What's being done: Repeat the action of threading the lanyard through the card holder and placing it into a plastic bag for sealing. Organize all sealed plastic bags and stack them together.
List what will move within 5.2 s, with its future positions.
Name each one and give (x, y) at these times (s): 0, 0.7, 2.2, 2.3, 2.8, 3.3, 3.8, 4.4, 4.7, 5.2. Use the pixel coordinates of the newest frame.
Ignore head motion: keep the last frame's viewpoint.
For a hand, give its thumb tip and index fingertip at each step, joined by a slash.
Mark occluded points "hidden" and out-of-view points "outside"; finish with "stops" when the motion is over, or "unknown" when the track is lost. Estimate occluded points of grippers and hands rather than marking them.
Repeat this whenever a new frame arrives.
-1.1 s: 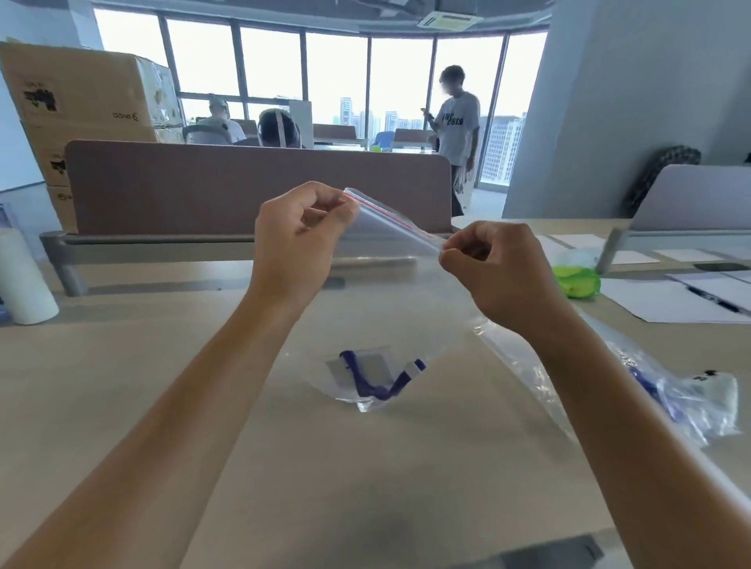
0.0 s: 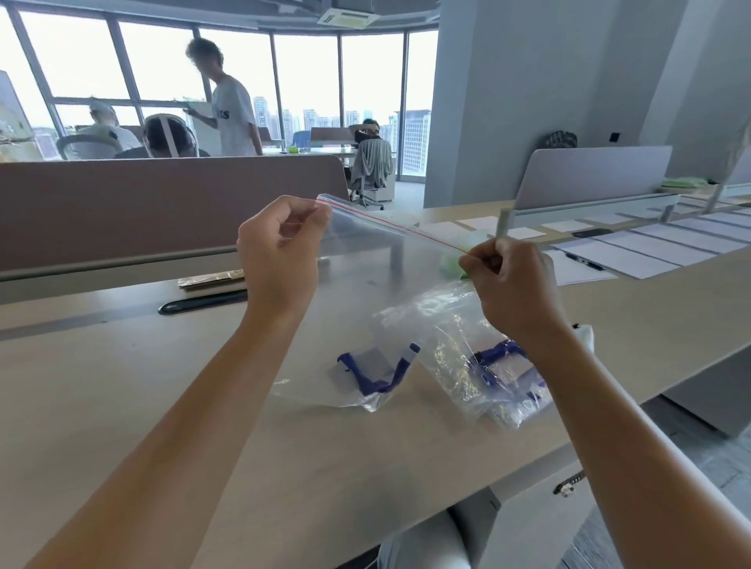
clear zip bag with blue lanyard and card holder: (373, 311) (468, 298) hidden hidden hidden hidden hidden hidden hidden hidden
stack of clear zip bags with lanyards: (481, 358) (481, 358) (481, 358) (481, 358) (481, 358) (481, 358) (454, 356) (465, 357) (468, 353) (480, 353)
left hand: (324, 206)/(327, 213) (368, 188)/(372, 190) (323, 365)/(311, 342) (322, 363)/(311, 340) (322, 358)/(309, 339) (365, 313)/(348, 326) (408, 310)/(399, 331) (419, 311)/(408, 330) (412, 307)/(413, 322) (444, 323)/(447, 332)
right hand: (467, 254)/(466, 262) (567, 174)/(567, 173) (350, 374)/(361, 349) (347, 368)/(359, 344) (346, 364)/(360, 340) (436, 287)/(444, 288) (456, 297)/(476, 297) (478, 295)/(485, 304) (482, 295)/(485, 302) (487, 288)/(493, 296)

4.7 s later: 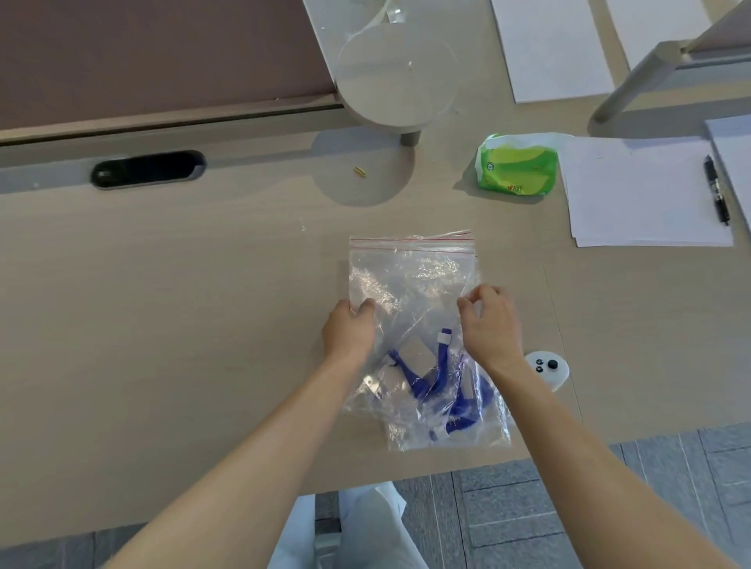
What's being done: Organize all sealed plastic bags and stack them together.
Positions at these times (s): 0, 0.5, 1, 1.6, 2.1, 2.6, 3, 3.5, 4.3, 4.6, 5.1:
stack of clear zip bags with lanyards: (422, 338) (432, 347) (429, 347) (436, 345) (446, 316) (523, 278) outside outside outside outside (661, 263)
left hand: (366, 296)/(362, 314) (388, 341)/(388, 350) (394, 310)/(368, 315) (406, 313)/(397, 306) (403, 283)/(403, 268) (488, 238)/(477, 219) outside outside outside outside (649, 217)/(651, 213)
right hand: (465, 297)/(464, 306) (472, 298)/(474, 310) (442, 307)/(472, 298) (457, 312)/(462, 309) (486, 292)/(487, 295) (612, 268)/(608, 268) outside outside outside outside (719, 216)/(727, 227)

